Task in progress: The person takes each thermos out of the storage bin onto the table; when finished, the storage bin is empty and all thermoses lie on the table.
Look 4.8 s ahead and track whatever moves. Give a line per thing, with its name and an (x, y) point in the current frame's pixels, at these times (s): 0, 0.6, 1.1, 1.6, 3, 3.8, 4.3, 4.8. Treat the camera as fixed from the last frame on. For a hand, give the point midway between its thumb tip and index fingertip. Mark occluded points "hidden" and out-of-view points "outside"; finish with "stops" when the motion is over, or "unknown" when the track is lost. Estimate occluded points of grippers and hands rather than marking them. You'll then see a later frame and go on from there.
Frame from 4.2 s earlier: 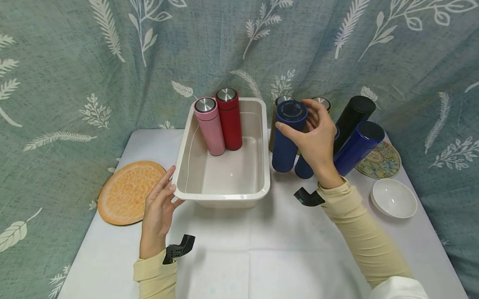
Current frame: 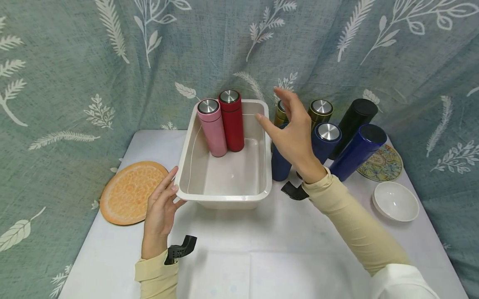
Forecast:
right hand: (257, 103) (234, 95) (227, 98) (226, 101) stops

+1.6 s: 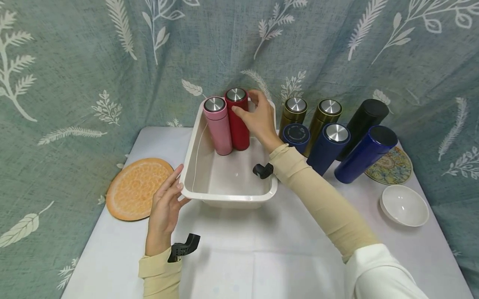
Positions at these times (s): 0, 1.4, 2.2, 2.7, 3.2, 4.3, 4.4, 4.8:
red thermos: (239, 120) (239, 120) (238, 121) (239, 121) (240, 121) (237, 107) (238, 106) (241, 104)
right hand: (232, 99) (229, 100) (227, 100) (228, 102) (229, 100) (226, 82) (227, 80) (232, 75)

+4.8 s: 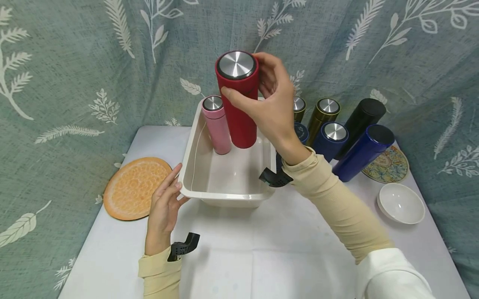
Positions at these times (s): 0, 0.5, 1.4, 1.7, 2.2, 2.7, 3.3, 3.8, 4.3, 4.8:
red thermos: (241, 102) (265, 111) (337, 155) (353, 168) (366, 176) (366, 177) (371, 178) stops
right hand: (232, 74) (258, 80) (335, 128) (356, 141) (371, 155) (371, 159) (376, 161) stops

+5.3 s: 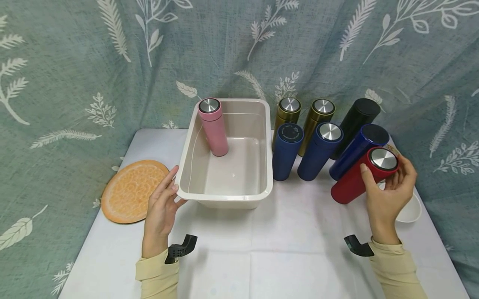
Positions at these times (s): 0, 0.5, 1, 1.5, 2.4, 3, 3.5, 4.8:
right hand: (371, 160) (367, 153) (336, 135) (276, 111) (215, 97) (212, 107) (210, 109) (200, 110)

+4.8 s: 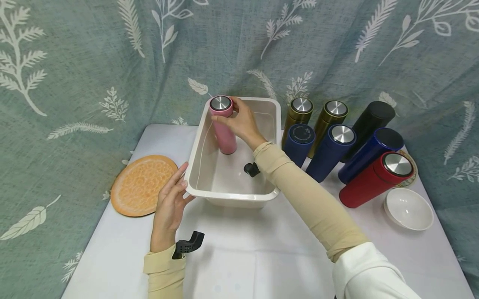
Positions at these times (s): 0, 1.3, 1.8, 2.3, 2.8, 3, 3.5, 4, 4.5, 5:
pink thermos: (225, 126) (226, 127) (227, 126) (226, 124) (227, 119) (228, 118) (234, 112) (253, 110) (288, 127) (319, 149)
right hand: (212, 107) (211, 109) (212, 108) (213, 106) (215, 100) (215, 98) (222, 92) (246, 91) (287, 107) (327, 129)

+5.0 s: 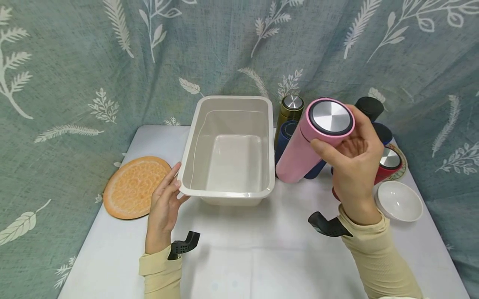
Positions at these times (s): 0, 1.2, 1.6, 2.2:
pink thermos: (308, 145) (323, 177) (322, 179) (324, 182)
right hand: (315, 124) (325, 162) (324, 166) (325, 171)

